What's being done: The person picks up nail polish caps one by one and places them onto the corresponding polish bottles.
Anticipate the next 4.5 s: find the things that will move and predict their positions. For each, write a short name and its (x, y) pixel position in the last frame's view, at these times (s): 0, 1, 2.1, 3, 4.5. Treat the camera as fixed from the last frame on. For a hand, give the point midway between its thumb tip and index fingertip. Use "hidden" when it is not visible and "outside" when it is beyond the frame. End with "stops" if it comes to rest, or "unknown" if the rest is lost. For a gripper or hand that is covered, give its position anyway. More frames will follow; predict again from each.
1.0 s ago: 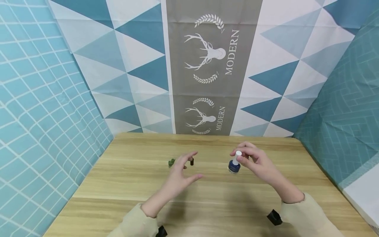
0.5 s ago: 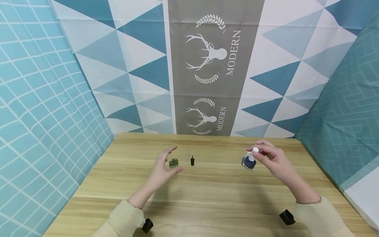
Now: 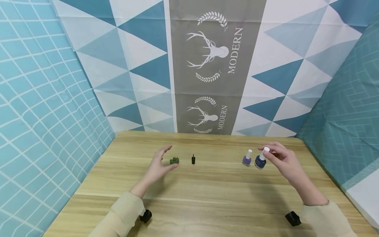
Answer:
dark blue nail polish bottle with white cap: (261, 160) (262, 165) (260, 168) stops
left hand: (170, 156) (169, 161) (169, 165) stops
right hand: (260, 153) (262, 158) (259, 162) (255, 157) (210, 151)

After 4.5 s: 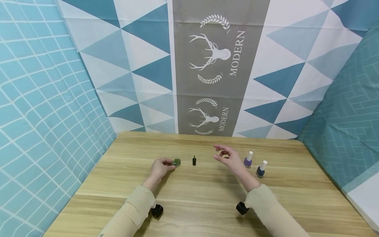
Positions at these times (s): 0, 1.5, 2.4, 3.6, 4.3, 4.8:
green nail polish bottle: (176, 163) (176, 162) (177, 162) (185, 158) (195, 157) (204, 159)
black nail polish brush cap: (194, 161) (194, 161) (194, 160) (211, 154) (224, 146) (228, 146)
left hand: (170, 166) (170, 167) (170, 167) (179, 161) (189, 159) (198, 161)
right hand: (212, 152) (192, 161) (191, 162) (207, 157) (221, 150) (224, 149)

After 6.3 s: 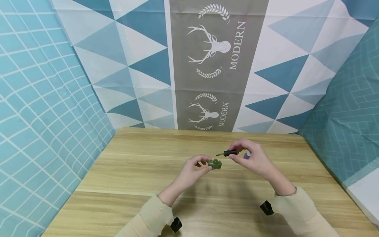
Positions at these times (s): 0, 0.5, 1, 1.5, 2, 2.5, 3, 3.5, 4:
black nail polish brush cap: (229, 153) (228, 155) (227, 156) (224, 159) (222, 160) (221, 159) stops
right hand: (227, 155) (225, 157) (223, 158) (221, 160) (218, 161) (217, 159) (217, 159) (217, 159) (217, 153)

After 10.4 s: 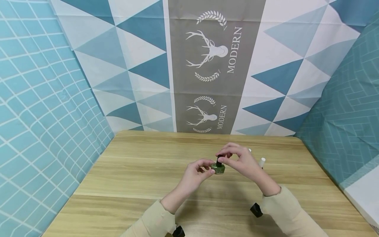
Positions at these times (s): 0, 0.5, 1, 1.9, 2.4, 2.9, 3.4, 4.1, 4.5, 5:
green nail polish bottle: (218, 169) (219, 169) (218, 169) (219, 169) (219, 169) (219, 170) (219, 170) (218, 168) (219, 167) (227, 162)
black nail polish brush cap: (219, 161) (220, 160) (220, 160) (220, 161) (219, 160) (220, 161) (220, 161) (219, 159) (220, 159) (230, 155)
left hand: (212, 169) (213, 169) (213, 169) (213, 169) (213, 169) (213, 169) (213, 169) (213, 169) (213, 168) (207, 162)
right hand: (215, 159) (215, 160) (216, 158) (216, 160) (215, 158) (216, 160) (216, 160) (215, 158) (216, 159) (226, 155)

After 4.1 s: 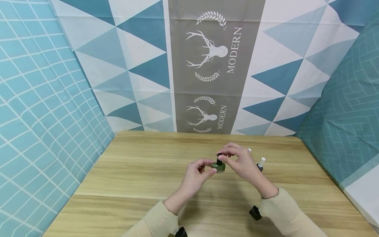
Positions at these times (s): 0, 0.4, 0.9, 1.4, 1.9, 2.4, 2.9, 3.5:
green nail polish bottle: (219, 167) (219, 167) (227, 162) (235, 166) (238, 167) stops
black nail polish brush cap: (219, 159) (220, 159) (230, 155) (237, 160) (239, 161) stops
left hand: (213, 168) (213, 168) (207, 162) (195, 163) (184, 167) (180, 170) (177, 169) (176, 168)
right hand: (215, 157) (216, 158) (226, 155) (234, 158) (236, 160) stops

